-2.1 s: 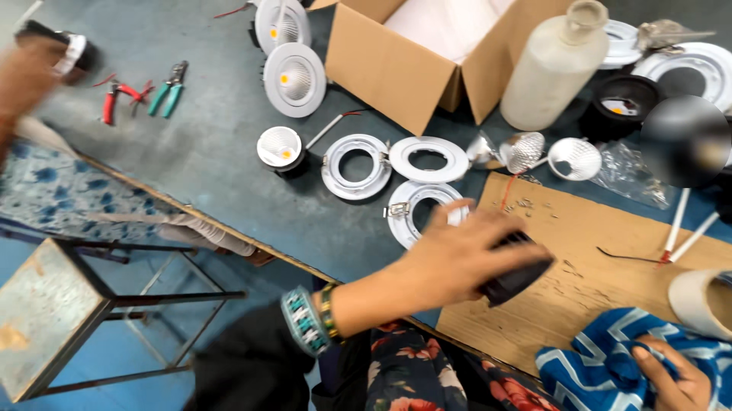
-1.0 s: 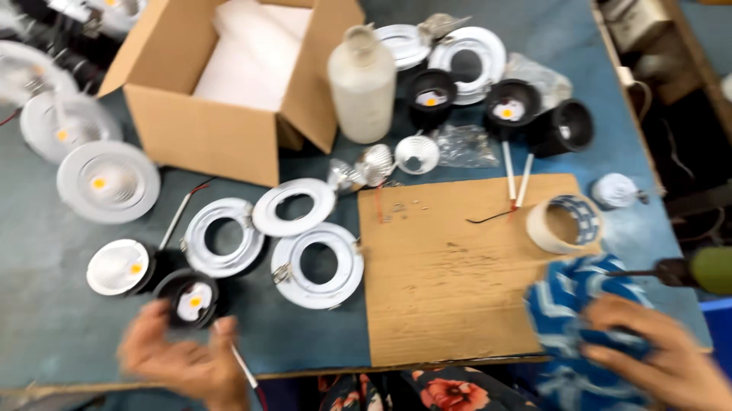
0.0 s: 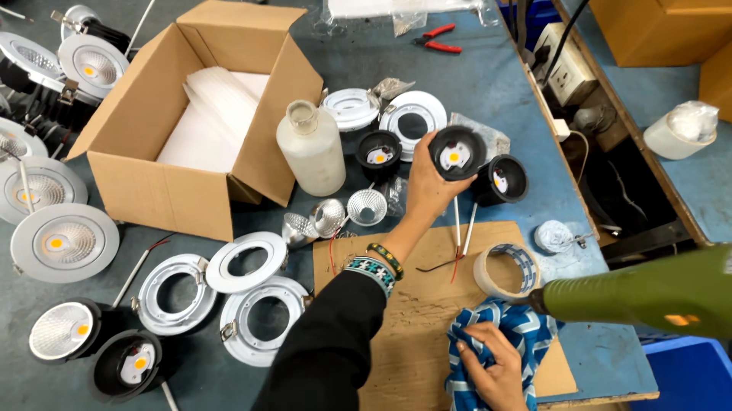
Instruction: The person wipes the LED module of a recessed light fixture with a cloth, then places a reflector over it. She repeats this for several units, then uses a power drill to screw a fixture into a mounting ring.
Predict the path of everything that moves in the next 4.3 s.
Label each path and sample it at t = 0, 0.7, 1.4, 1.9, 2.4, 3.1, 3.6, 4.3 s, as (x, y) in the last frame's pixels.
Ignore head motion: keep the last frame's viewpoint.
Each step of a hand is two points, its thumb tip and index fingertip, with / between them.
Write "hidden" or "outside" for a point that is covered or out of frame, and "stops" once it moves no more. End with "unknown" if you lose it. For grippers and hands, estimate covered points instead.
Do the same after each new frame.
black LED light housing: (456, 154) (388, 347) (393, 343) stops
blue zigzag-patterned cloth: (501, 348) (481, 359) (451, 334) (459, 328) (467, 328) (463, 325) (458, 325) (451, 344)
left hand: (473, 178)/(434, 132) (402, 378)/(366, 312) (400, 374)/(371, 314) stops
right hand: (461, 347)/(465, 335) (475, 346)/(475, 336) (389, 392)/(387, 348) (389, 398)/(395, 344) (385, 399)/(392, 347) (392, 391)/(396, 345) (407, 401)/(389, 350) (466, 382)/(446, 354)

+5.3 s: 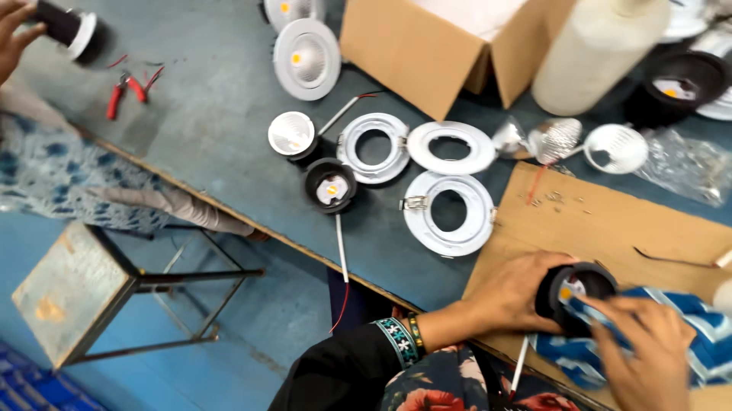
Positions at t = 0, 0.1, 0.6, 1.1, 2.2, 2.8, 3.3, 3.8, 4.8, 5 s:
black LED light housing: (575, 297) (574, 296) (599, 297) (599, 297) (583, 290) (582, 291) (583, 291) (583, 289) (584, 294) (585, 296)
blue zigzag-patterned cloth: (646, 337) (646, 338) (703, 344) outside stops
faceted silver reflector cup: (556, 139) (556, 139) (556, 139) (576, 119) (607, 293) (610, 294) (609, 295) (605, 293) (596, 297) (598, 299)
left hand: (563, 331)/(569, 263) (558, 328)/(564, 260) (576, 200)/(574, 133) (582, 137)/(578, 104) (554, 316)/(571, 251) (550, 314)/(571, 254) (551, 314)/(571, 254) (551, 312)/(568, 254) (566, 327)/(586, 257) (564, 326)/(585, 258)
right hand: (602, 332)/(599, 310) (633, 332)/(630, 319) (656, 329)/(712, 305) (661, 339)/(714, 322) (588, 325)/(625, 267) (593, 336)/(634, 273) (595, 325)/(620, 269) (585, 317)/(621, 267) (567, 315)/(614, 269) (566, 321)/(610, 267)

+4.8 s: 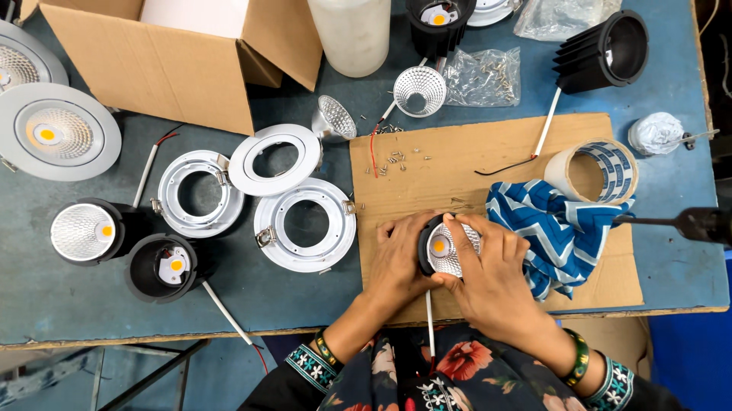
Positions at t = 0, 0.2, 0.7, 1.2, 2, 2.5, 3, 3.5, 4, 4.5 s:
black LED light housing: (446, 248) (448, 249) (445, 253) (451, 245) (448, 251) (447, 248) (444, 249) (445, 248) (446, 246) (444, 225)
faceted silver reflector cup: (453, 248) (455, 250) (503, 240) (513, 263) (457, 252) (458, 250) (455, 249) (455, 247) (455, 247) (453, 229)
left hand: (449, 280)/(433, 214) (448, 280)/(433, 215) (448, 291)/(425, 215) (424, 286)/(436, 249) (419, 295)/(400, 236) (435, 279)/(421, 219) (434, 279)/(419, 219) (442, 276)/(417, 221) (443, 274)/(418, 220) (380, 300)/(333, 247)
right hand: (439, 277)/(452, 220) (439, 282)/(448, 220) (496, 273)/(487, 202) (521, 291)/(504, 226) (442, 284)/(448, 222) (443, 285)/(445, 220) (443, 288)/(441, 222) (438, 281)/(446, 219) (437, 271)/(451, 215) (437, 245)/(451, 191)

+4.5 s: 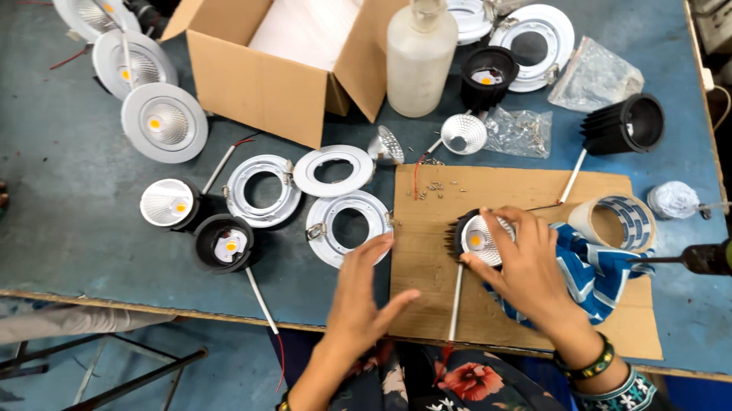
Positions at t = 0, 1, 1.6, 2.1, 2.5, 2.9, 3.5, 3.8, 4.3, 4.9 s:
black LED light housing: (224, 243) (211, 257) (409, 295) (413, 294) stops
faceted silver reflector cup: (385, 146) (376, 132) (419, 290) (415, 291) (414, 293) (416, 295) (412, 294) (412, 293) (414, 293) (416, 299)
left hand: (415, 295)/(383, 239) (250, 262)/(177, 242) (420, 321)/(392, 258) (419, 322)/(394, 258) (420, 323)/(397, 261) (420, 321)/(398, 260) (419, 322)/(396, 261) (419, 320)/(397, 260) (419, 319)/(398, 260) (420, 334)/(403, 254)
right hand: (468, 258)/(486, 211) (386, 160)/(381, 108) (413, 331)/(399, 262) (411, 328)/(403, 263) (414, 327)/(404, 264) (416, 328)/(403, 266) (421, 325)/(402, 272) (418, 325)/(404, 268) (418, 324)/(402, 273) (421, 340)/(405, 275)

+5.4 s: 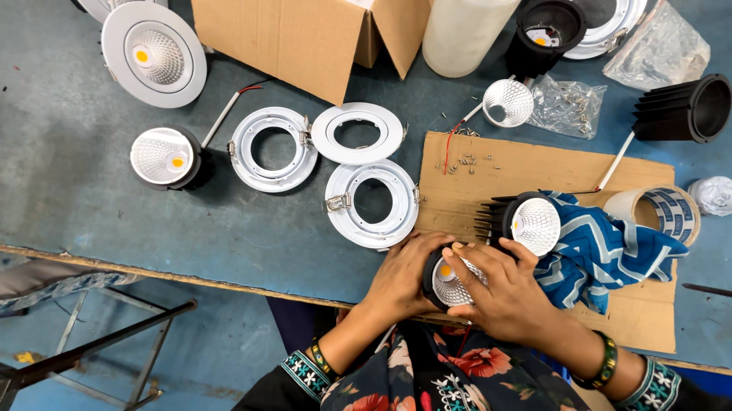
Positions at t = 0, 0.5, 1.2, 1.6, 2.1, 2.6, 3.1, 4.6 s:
black LED light housing: (453, 277) (453, 270) (230, 215) (242, 213) (244, 196) stops
black LED light housing: (522, 224) (522, 224) (528, 223) (526, 220) (538, 204) (438, 68) (432, 77) (432, 77)
black LED light housing: (544, 37) (544, 37) (544, 37) (544, 37) (544, 37) (544, 37) (544, 37) (472, 248)
blue zigzag-patterned cloth: (600, 251) (600, 251) (600, 251) (600, 251) (600, 251) (600, 251) (600, 251) (584, 240)
faceted silver reflector cup: (535, 226) (535, 226) (543, 225) (537, 221) (574, 204) (451, 59) (435, 74) (435, 74)
faceted silver reflector cup: (460, 280) (459, 273) (229, 211) (241, 211) (241, 194) stops
left hand: (448, 304)/(446, 237) (455, 299)/(446, 233) (282, 223)/(196, 196) (282, 232)/(190, 210) (379, 273)/(352, 249) (383, 256)/(378, 242) (380, 250)/(377, 242) (481, 277)/(459, 213)
right hand: (447, 312)/(449, 254) (447, 301)/(454, 246) (526, 261)/(568, 196) (524, 258)/(570, 186) (538, 236)/(574, 159) (415, 78)/(469, 33) (525, 52)/(554, 18) (553, 209)/(586, 183)

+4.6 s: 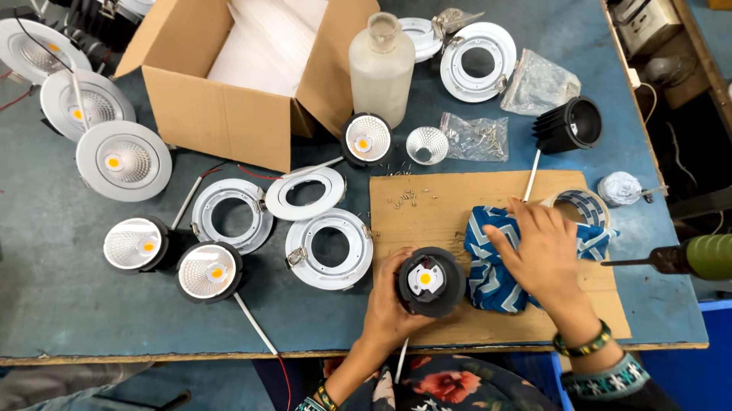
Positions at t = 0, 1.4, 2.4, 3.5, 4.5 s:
blue zigzag-patterned cloth: (515, 257) (501, 259) (504, 251) (495, 242) (495, 242)
faceted silver reflector cup: (427, 145) (427, 145) (427, 145) (503, 221) (493, 248)
right hand: (487, 234)/(508, 207) (431, 332)/(434, 282) (510, 276)/(497, 248) (495, 249)/(491, 190) (491, 270)/(502, 217)

